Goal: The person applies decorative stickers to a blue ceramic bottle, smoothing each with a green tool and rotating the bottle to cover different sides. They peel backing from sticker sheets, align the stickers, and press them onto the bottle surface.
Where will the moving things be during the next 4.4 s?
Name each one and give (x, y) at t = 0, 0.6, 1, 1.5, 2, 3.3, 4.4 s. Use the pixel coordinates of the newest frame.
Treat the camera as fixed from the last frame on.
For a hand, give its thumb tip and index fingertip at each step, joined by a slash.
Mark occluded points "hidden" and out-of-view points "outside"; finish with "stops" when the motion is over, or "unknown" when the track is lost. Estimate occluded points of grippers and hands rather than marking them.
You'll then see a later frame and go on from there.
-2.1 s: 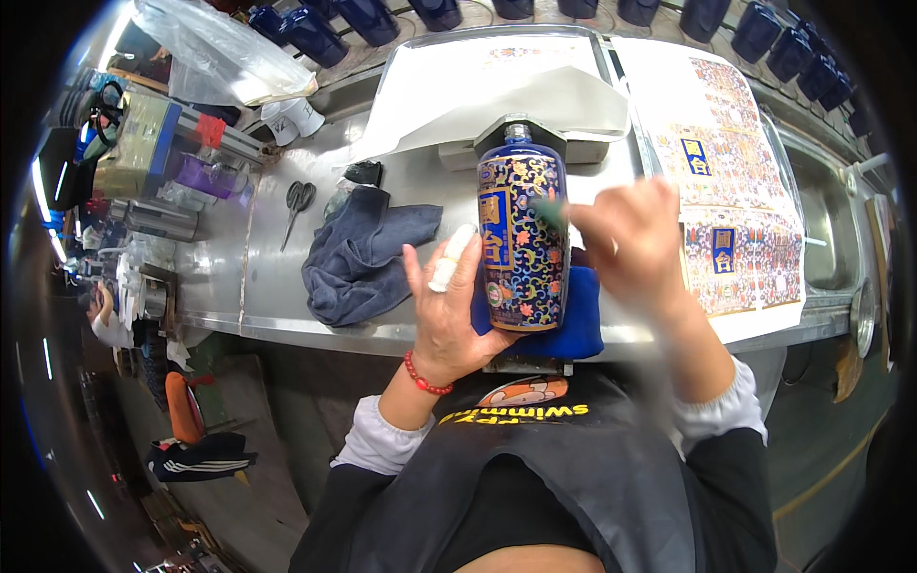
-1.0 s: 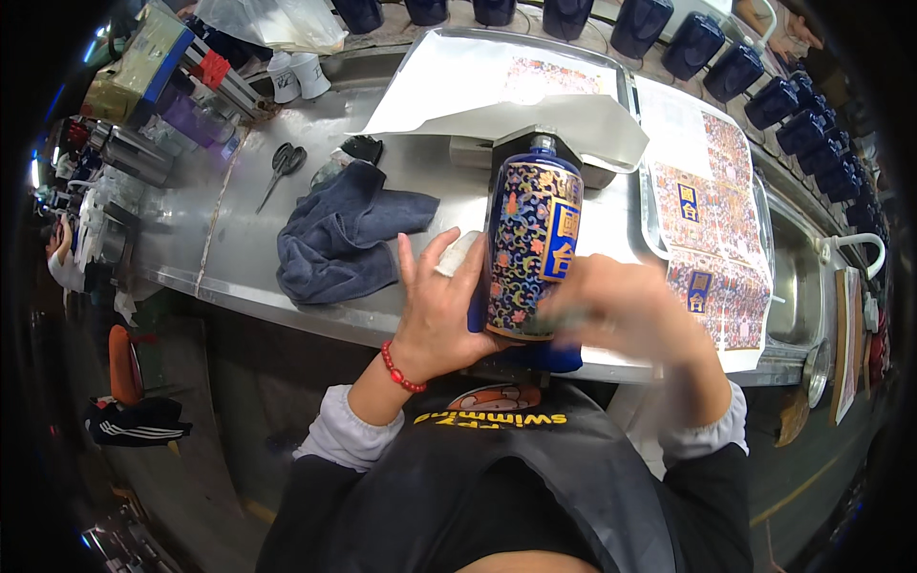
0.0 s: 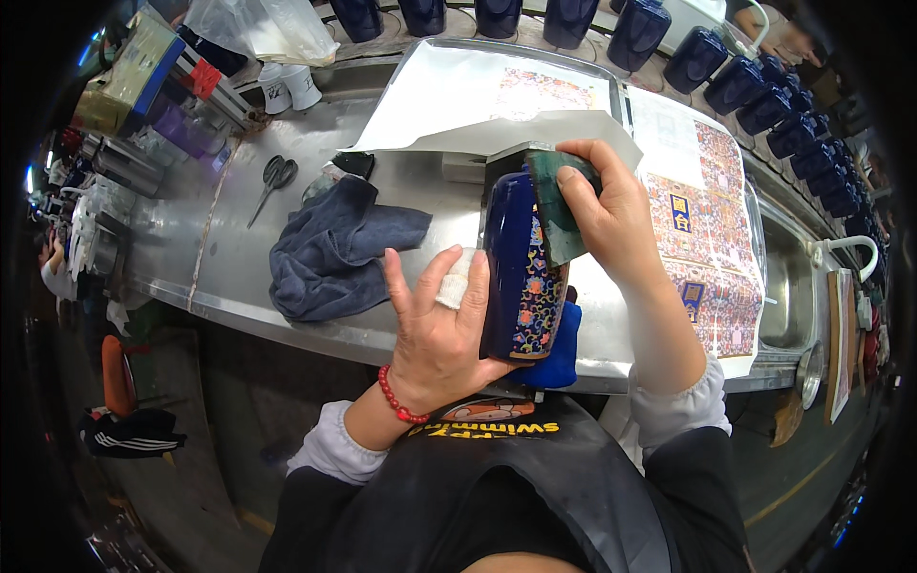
flat green squeegee: (560, 203) (562, 193) (573, 196) (604, 226) (599, 255) stops
left hand: (529, 353)/(478, 256) (536, 351)/(481, 260) (535, 353)/(477, 258) (499, 169)/(503, 172) (518, 186)/(510, 181) (522, 181)/(505, 177) (559, 258)/(560, 195)
right hand: (568, 178)/(564, 158) (567, 160)/(564, 145) (574, 163)/(568, 146) (613, 198)/(602, 176) (606, 229)/(599, 204) (608, 236)/(602, 211) (611, 240)/(605, 215)

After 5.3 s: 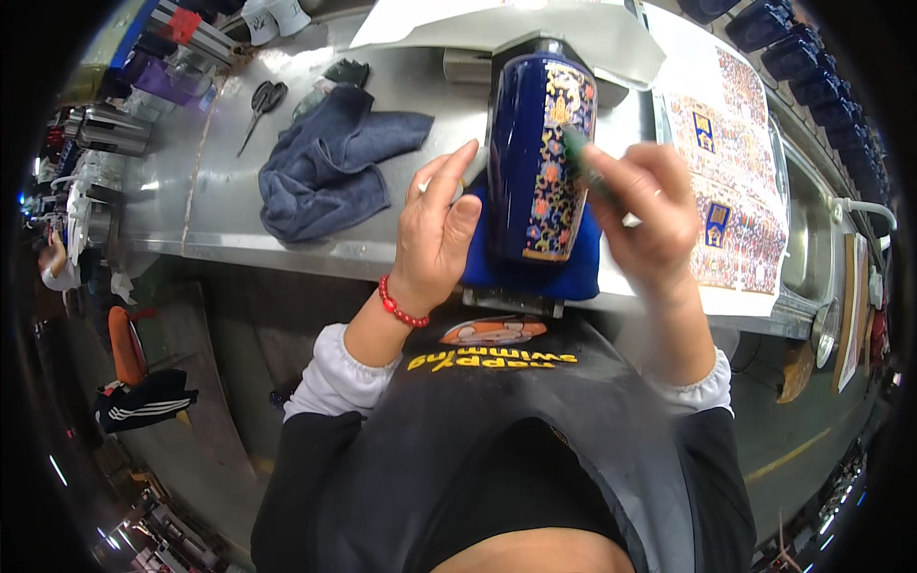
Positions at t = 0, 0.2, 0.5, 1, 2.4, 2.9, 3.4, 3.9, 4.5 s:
blue ceramic bottle with floral decal: (540, 155) (540, 155) (541, 154) (532, 151) (518, 162) (511, 166) (512, 165) (508, 167) (491, 167)
flat green squeegee: (587, 162) (523, 330) (579, 279) (596, 286) hidden hidden hidden hidden hidden
floral decal with gold characters: hidden hidden hidden hidden (736, 95) (739, 98) (742, 94) (756, 85) (791, 100)
left hand: (479, 203)/(468, 145) (475, 203)/(468, 150) (509, 259)/(484, 167) (509, 245)/(479, 165) (492, 254)/(458, 182) (486, 246)/(451, 183) (479, 237)/(453, 181) (485, 254)/(438, 180) (465, 270)/(411, 178)
right hand: (596, 194)/(589, 151) (555, 295)/(536, 264) (587, 296)/(588, 268) (593, 300)/(596, 276) (762, 75)/(765, 78) (761, 84)/(765, 85) (774, 89)/(776, 89) (790, 75)/(795, 77) (843, 96)/(846, 101)

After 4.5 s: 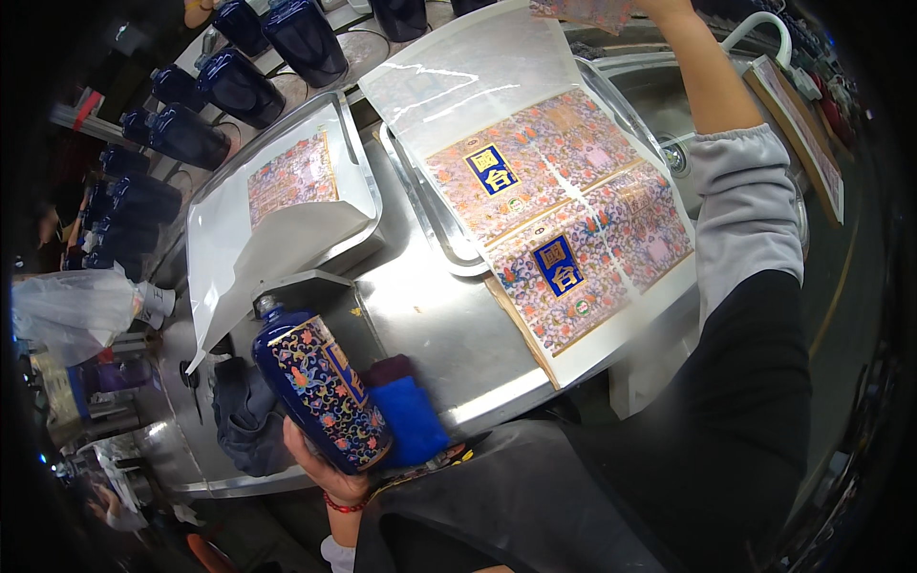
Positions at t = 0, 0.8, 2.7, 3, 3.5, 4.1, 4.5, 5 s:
blue ceramic bottle with floral decal: (322, 387) (318, 391) hidden (346, 364) (346, 364) (349, 365) (369, 348) (365, 349)
flat green squeegee: hidden hidden outside hidden hidden hidden hidden (417, 337)
floral decal with gold characters: (580, 11) (665, 130) (293, 538) (329, 413) (336, 373) (337, 381) (345, 369) (334, 368)
left hand: (354, 465)/(289, 418) (358, 476)/(285, 413) (253, 500)/(250, 483) (267, 376)/(279, 371) (279, 337)/(290, 341) (385, 438)/(318, 403) (387, 437)/(344, 413) (341, 426)/(278, 366)
right hand: outside (681, 144)/(688, 147) (267, 534)/(269, 542) (284, 369)/(322, 336) (320, 312)/(340, 297) (346, 310)/(359, 307) (365, 290)/(370, 291) (370, 280)/(372, 283)

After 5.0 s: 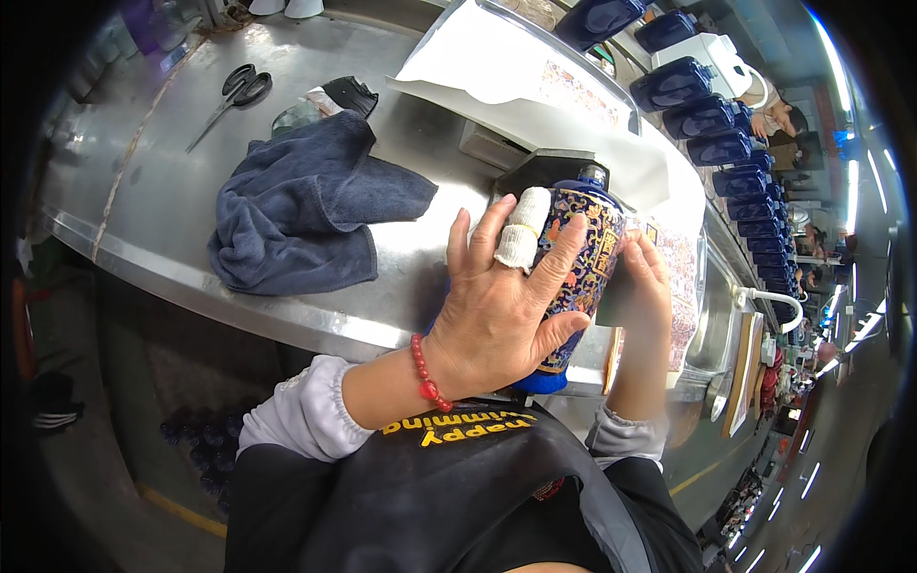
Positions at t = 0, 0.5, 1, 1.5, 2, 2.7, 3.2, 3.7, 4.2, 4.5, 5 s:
flat green squeegee: (613, 298) (617, 293) (616, 293) (609, 312) (600, 324) (594, 339) hidden hidden hidden hidden hidden
left hand: (582, 321)/(579, 226) (580, 322)/(560, 215) (582, 321)/(561, 212) (511, 312)/(507, 218) (532, 355)/(554, 248) (527, 357)/(550, 244) (506, 367)/(487, 277) (498, 389)/(491, 319) (520, 388)/(530, 315) (523, 383)/(532, 308) (550, 331)/(545, 235)
right hand: (627, 241)/(617, 241) (625, 240)/(626, 248) (631, 231)/(613, 235) (621, 254)/(595, 238) (602, 269)/(592, 257) (589, 298)/(582, 293) (564, 345)/(608, 275) (549, 348)/(586, 277) (560, 343)/(598, 271) (571, 338)/(603, 268) (577, 327)/(615, 255)

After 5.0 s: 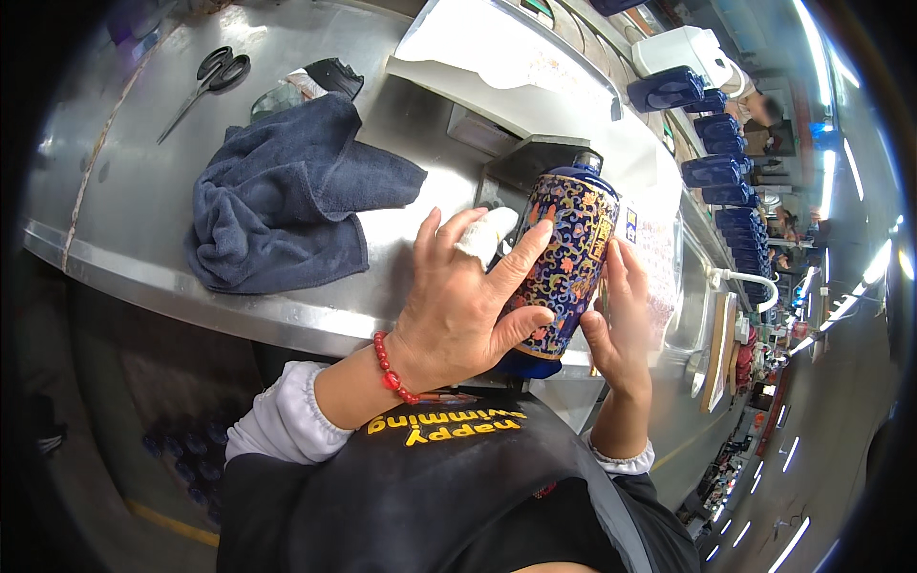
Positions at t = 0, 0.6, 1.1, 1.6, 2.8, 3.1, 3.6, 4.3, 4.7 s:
flat green squeegee: hidden hidden hidden (604, 296) hidden hidden hidden (562, 275) (598, 264)
floral decal with gold characters: (575, 265) (573, 263) (571, 267) (559, 266) stops
left hand: (553, 319)/(546, 223) (576, 292)/(561, 188) (575, 291)/(560, 180) (544, 315)/(563, 183) (515, 323)/(548, 179) (514, 325)/(560, 182) (509, 327)/(559, 175) (507, 327)/(548, 174) (512, 325)/(549, 175)
right hand: (574, 314)/(609, 242) (567, 318)/(601, 246) (575, 310)/(608, 235) (562, 329)/(603, 214) (542, 335)/(599, 209) (543, 339)/(600, 208) (544, 337)/(599, 206) (551, 275)/(555, 250) (595, 284)/(611, 268)

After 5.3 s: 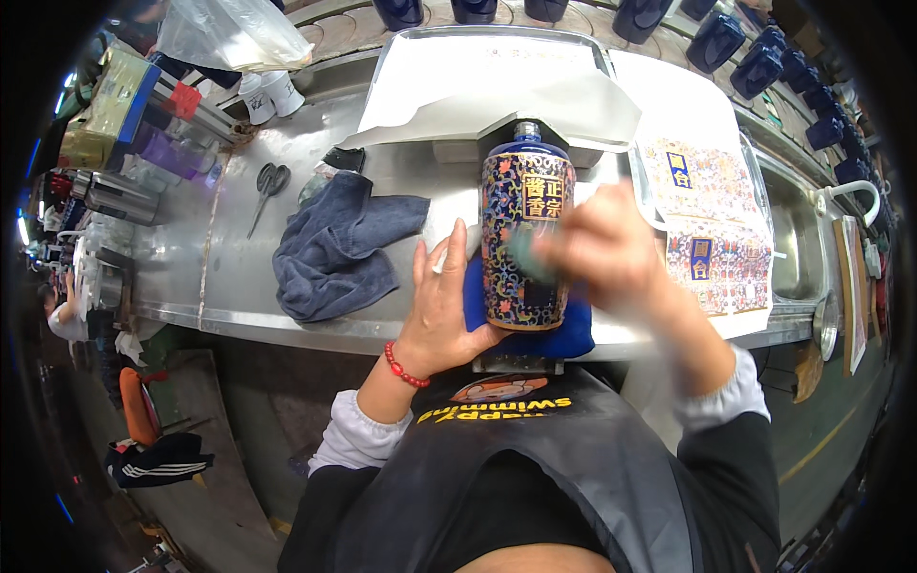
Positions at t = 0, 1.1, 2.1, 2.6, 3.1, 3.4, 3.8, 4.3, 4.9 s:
flat green squeegee: (532, 255) (592, 190) (590, 199) (591, 200) hidden hidden hidden hidden hidden
floral decal with gold characters: (533, 236) (540, 240) (547, 240) stops
left hand: (513, 328)/(458, 222) (536, 330)/(482, 219) (543, 332)/(482, 219) (545, 335)/(489, 222) (550, 284)/(511, 166) (553, 273)/(514, 159) (554, 267)/(513, 156) (551, 278)/(500, 149) (569, 281)/(513, 146)
right hand: (553, 254)/(543, 235) (584, 179)/(577, 175) (593, 170)/(584, 171) (597, 170)/(589, 153) (558, 217)/(553, 164) (557, 219)/(550, 168) stops

